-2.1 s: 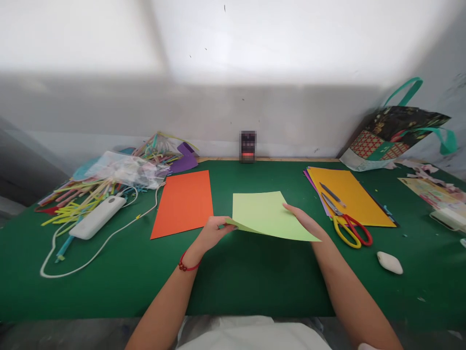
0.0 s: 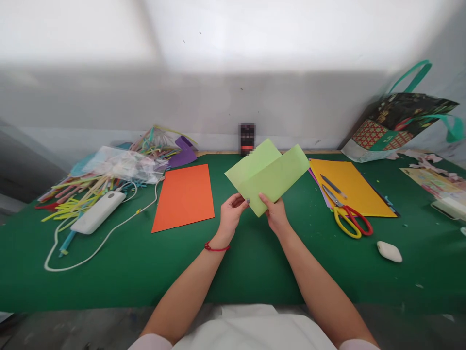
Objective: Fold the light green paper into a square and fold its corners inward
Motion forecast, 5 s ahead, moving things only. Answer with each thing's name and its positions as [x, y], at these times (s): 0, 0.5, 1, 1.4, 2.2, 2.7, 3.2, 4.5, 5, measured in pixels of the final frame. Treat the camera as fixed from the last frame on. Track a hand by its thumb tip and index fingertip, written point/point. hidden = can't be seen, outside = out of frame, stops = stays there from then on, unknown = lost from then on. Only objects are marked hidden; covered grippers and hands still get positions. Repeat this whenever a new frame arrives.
light green paper sheet: [267, 176] [265, 176] [263, 183] [260, 183] [262, 186] [266, 185] [272, 184] [267, 194] [253, 205]
left hand: [251, 200]/[247, 194] [246, 196]/[246, 195] [239, 193]/[238, 195] [237, 191]/[235, 197] [237, 191]/[233, 200] [241, 192]/[237, 198] [242, 194]/[241, 196] [230, 186]/[223, 201] [212, 192]/[208, 190]
right hand: [259, 193]/[264, 184] [258, 194]/[262, 185] [287, 183]/[292, 171] [281, 185]/[286, 178] [286, 183]/[289, 179] [278, 187]/[273, 178] [272, 188]/[279, 181] [284, 185]/[275, 182] [284, 216]/[283, 211]

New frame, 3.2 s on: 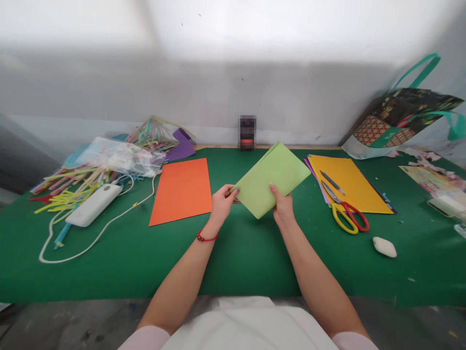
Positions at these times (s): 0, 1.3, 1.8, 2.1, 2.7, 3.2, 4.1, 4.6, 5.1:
light green paper sheet: [271, 179] [266, 189] [251, 199] [251, 190] [247, 196] [244, 197] [243, 207] [234, 208] [233, 208]
left hand: [241, 188]/[240, 191] [229, 180]/[221, 196] [210, 187]/[206, 184] [244, 227]/[248, 204] [247, 222]/[249, 224] [234, 205]/[232, 214] [239, 206]/[236, 200] [261, 213]/[258, 202] [259, 212]/[258, 201]
right hand: [271, 183]/[278, 177] [283, 180]/[274, 177] [282, 212]/[281, 206] [275, 213]/[271, 213] [285, 212]/[277, 210] [282, 209]/[281, 210] [276, 202]/[278, 204] stops

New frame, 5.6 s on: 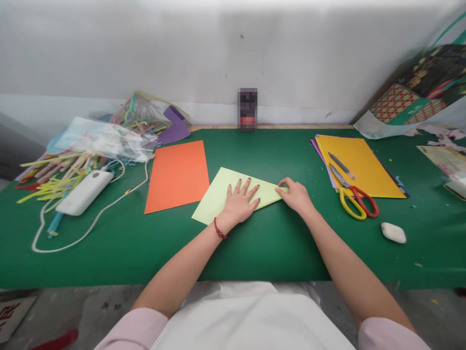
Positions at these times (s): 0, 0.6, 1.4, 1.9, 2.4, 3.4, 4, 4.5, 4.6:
light green paper sheet: [232, 194] [232, 194] [232, 195] [232, 195] [233, 195] [265, 202] [263, 201] [259, 212] [260, 212]
right hand: [277, 188]/[278, 187] [283, 185]/[287, 190] [282, 187]/[287, 192] [282, 187]/[287, 191] [284, 182]/[294, 179] [296, 177]/[298, 165] [287, 173]/[291, 167] [297, 173]/[297, 169] [299, 174]/[300, 170]

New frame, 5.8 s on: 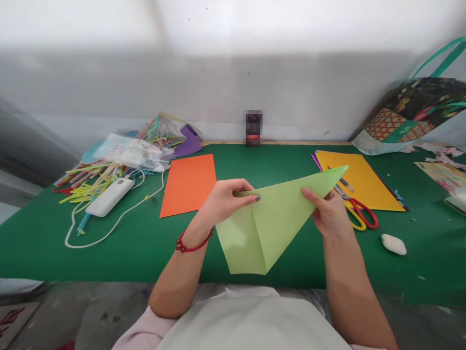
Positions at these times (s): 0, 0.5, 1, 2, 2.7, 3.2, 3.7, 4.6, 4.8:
light green paper sheet: [268, 218] [270, 212] [278, 205] [276, 221] [259, 221] stops
left hand: [260, 199]/[254, 200] [256, 193]/[249, 197] [262, 186]/[253, 165] [263, 193]/[249, 205] [251, 190]/[239, 199] [253, 193]/[241, 202] stops
right hand: [301, 188]/[306, 183] [301, 188]/[308, 183] [304, 186]/[312, 181] [312, 190]/[319, 186] [311, 178]/[298, 176] [308, 180]/[304, 183] [324, 182]/[308, 180] [316, 183]/[308, 183] [317, 182]/[308, 184]

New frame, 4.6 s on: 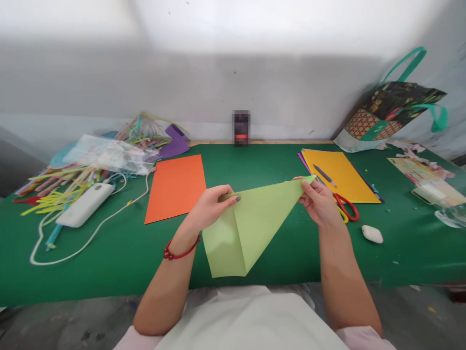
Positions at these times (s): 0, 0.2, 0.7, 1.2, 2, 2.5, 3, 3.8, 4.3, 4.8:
light green paper sheet: [248, 220] [247, 220] [247, 220] [243, 222] [241, 221] [235, 222] [233, 220] [231, 223] [230, 224] [233, 228]
left hand: [237, 196]/[227, 206] [238, 196]/[227, 205] [238, 196]/[227, 206] [234, 197]/[224, 205] [230, 197]/[223, 205] [223, 198]/[216, 206] [222, 197]/[216, 205] [229, 196]/[221, 203] [227, 198]/[224, 204] [230, 201]/[223, 207]
right hand: [302, 181]/[294, 182] [302, 181]/[295, 182] [301, 181]/[294, 183] [305, 177]/[290, 178] [310, 173]/[296, 177] [300, 176]/[288, 180] [295, 180]/[287, 178] [283, 182]/[279, 183] [278, 185]/[272, 187] [284, 182]/[274, 187]

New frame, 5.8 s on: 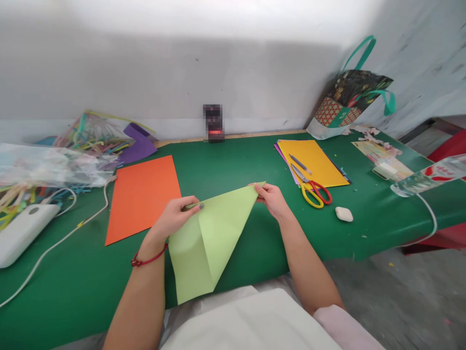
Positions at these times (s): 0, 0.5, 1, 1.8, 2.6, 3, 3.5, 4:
right hand: [254, 184]/[248, 186] [260, 180]/[256, 184] [246, 196]/[242, 194] [258, 183]/[250, 185] [262, 178]/[255, 182] [248, 190]/[247, 192] stops

